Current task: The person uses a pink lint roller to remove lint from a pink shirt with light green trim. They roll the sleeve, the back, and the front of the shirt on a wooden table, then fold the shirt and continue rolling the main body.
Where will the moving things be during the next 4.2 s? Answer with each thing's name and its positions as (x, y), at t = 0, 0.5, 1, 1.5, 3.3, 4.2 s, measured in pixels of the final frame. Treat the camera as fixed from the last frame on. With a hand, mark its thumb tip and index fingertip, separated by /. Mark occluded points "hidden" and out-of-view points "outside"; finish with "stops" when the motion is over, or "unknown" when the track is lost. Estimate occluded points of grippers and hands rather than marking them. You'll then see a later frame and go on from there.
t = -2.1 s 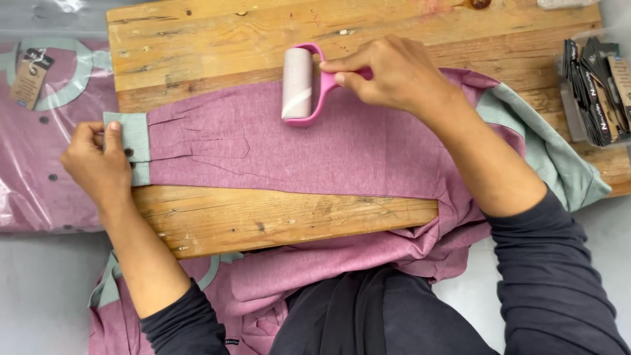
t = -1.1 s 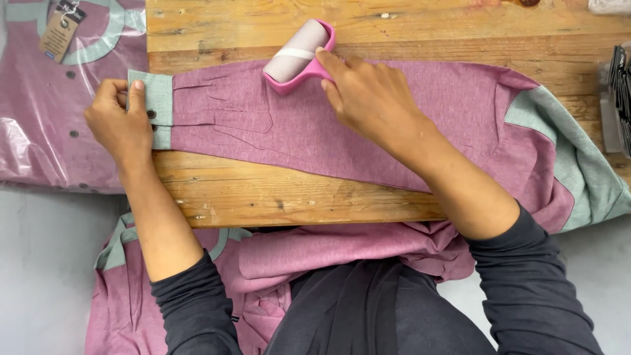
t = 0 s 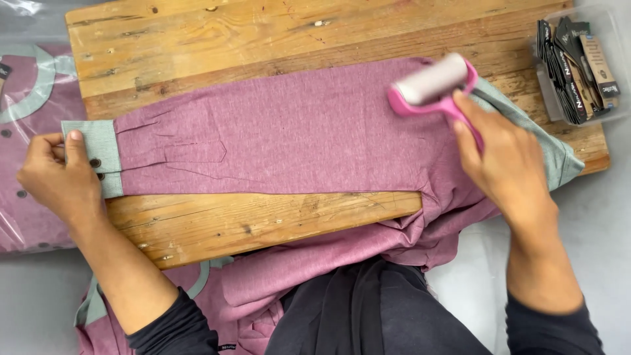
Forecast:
pink lint roller: (439, 92) (425, 60) outside (591, 56) stops
pink shirt with light green trim: (394, 153) (396, 155) (373, 180) (350, 203) (317, 148) (328, 145)
right hand: (460, 125)/(455, 96) (442, 87)/(438, 59) (613, 71)/(610, 86) (629, 182)/outside (459, 5)/(483, 14) (502, 205)/(495, 191)

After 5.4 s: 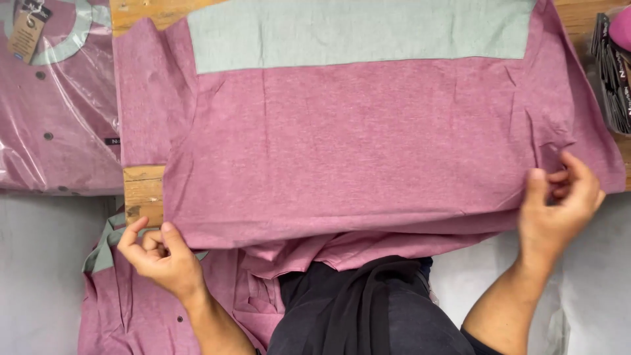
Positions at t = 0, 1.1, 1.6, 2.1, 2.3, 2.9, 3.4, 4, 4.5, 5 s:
pink lint roller: (621, 30) (621, 30) (206, 21) (296, 75) (260, 66) (361, 20) (289, 10) (456, 13) (448, 11) (474, 101)
pink shirt with light green trim: (355, 143) (355, 139) (340, 138) stops
left hand: (165, 226)/(145, 223) (176, 32)/(161, 27) (156, 26)/(150, 35) (161, 33)/(150, 37) (161, 32)/(150, 37) (157, 35)/(145, 39) stops

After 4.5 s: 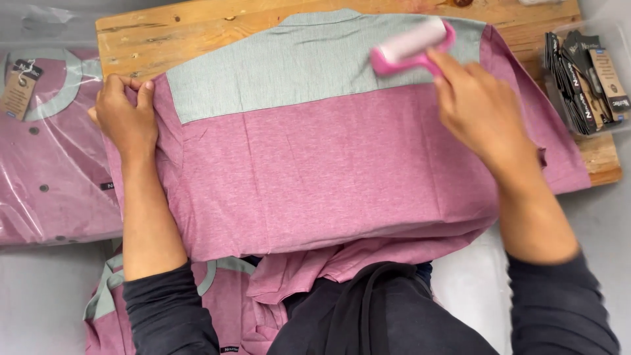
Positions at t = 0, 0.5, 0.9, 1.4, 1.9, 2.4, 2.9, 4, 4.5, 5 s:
pink lint roller: (417, 52) (456, 126) (456, 71) (471, 109) (371, 68) (387, 99) (306, 43) (424, 56) (530, 201) (300, 151)
pink shirt with light green trim: (330, 163) (330, 163) (330, 163) (330, 163) (330, 163) (330, 163) (330, 163) (330, 163) (326, 169) (349, 166)
left hand: (148, 85)/(139, 92) (149, 84)/(138, 91) (149, 84)/(139, 91) (147, 83)/(137, 91) (147, 84)/(138, 92) (147, 84)/(136, 91) (148, 85)/(137, 92) (144, 83)/(134, 90) (136, 114)/(108, 96) (185, 236)/(172, 240)
right hand: (440, 78)/(430, 54) (482, 168)/(468, 133) (473, 101)/(463, 76) (488, 149)/(483, 118) (390, 97)/(376, 73) (407, 133)/(390, 101) (321, 72)/(307, 47) (447, 99)/(442, 68) (575, 235)/(556, 202) (324, 161)/(302, 152)

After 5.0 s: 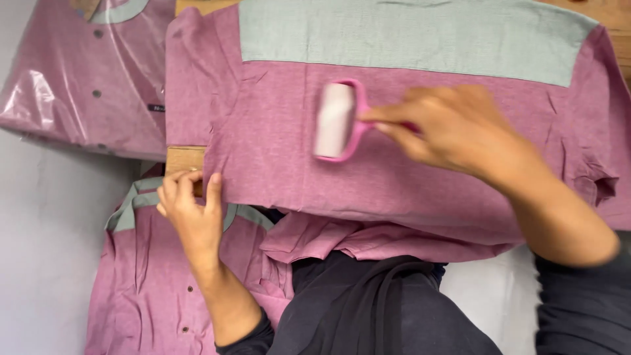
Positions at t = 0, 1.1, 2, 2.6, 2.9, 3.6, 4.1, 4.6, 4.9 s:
pink lint roller: (350, 119) (238, 156) (237, 168) (419, 163) (306, 88) (525, 197) (304, 173) (523, 195) (588, 234)
pink shirt with light green trim: (394, 148) (392, 148) (395, 146) (384, 140) (391, 148) (392, 135) stops
left hand: (220, 175)/(205, 176) (161, 113)/(173, 103) (190, 206)/(169, 200) (192, 200)/(190, 197) (199, 192)/(203, 189) (240, 133)/(233, 112) stops
right hand: (383, 131)/(359, 118) (270, 170)/(251, 156) (272, 189)/(249, 168) (465, 187)/(438, 160) (333, 106)/(318, 89) (581, 232)/(557, 197) (334, 181)/(313, 169) (574, 222)/(549, 195) outside/(626, 250)

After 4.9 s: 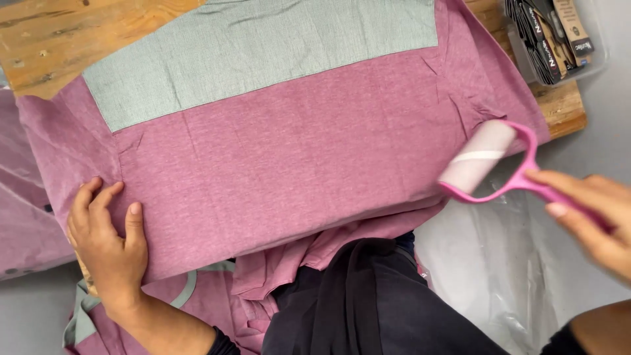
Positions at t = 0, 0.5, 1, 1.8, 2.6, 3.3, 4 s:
pink lint roller: (499, 168) outside (490, 168) outside (365, 160) (389, 19) (536, 149)
left hand: (134, 204)/(118, 186) (137, 206)/(121, 187) (129, 204)/(113, 184) (101, 72)/(81, 76) (86, 69)/(77, 55) (81, 72)/(75, 58) (74, 81)/(66, 64)
right hand: (552, 206)/(532, 172) (386, 13)/outside (525, 213)/(514, 171) (312, 29)/(295, 1) (416, 166)/(387, 152) (413, 60)/(405, 20) (567, 200)/(593, 160)

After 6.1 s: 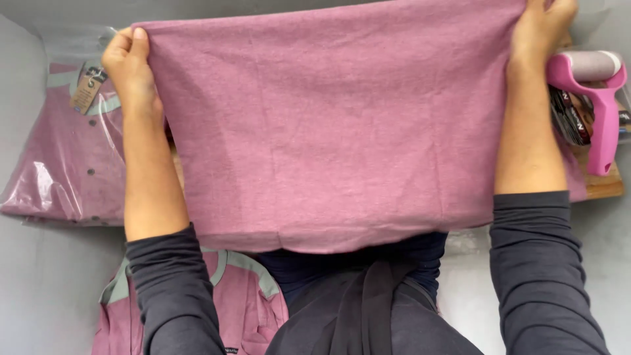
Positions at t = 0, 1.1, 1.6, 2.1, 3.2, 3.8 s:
pink lint roller: (595, 89) (595, 89) (546, 83) (504, 77) (373, 132) (241, 37)
pink shirt with light green trim: (335, 133) (343, 139) (350, 128) stops
left hand: (141, 31)/(148, 40) (188, 54)/(195, 47) (167, 50)/(172, 34) (154, 47)/(160, 38) (183, 48)/(180, 48) (184, 58)/(186, 48)
right hand: outside (442, 18)/outside unknown

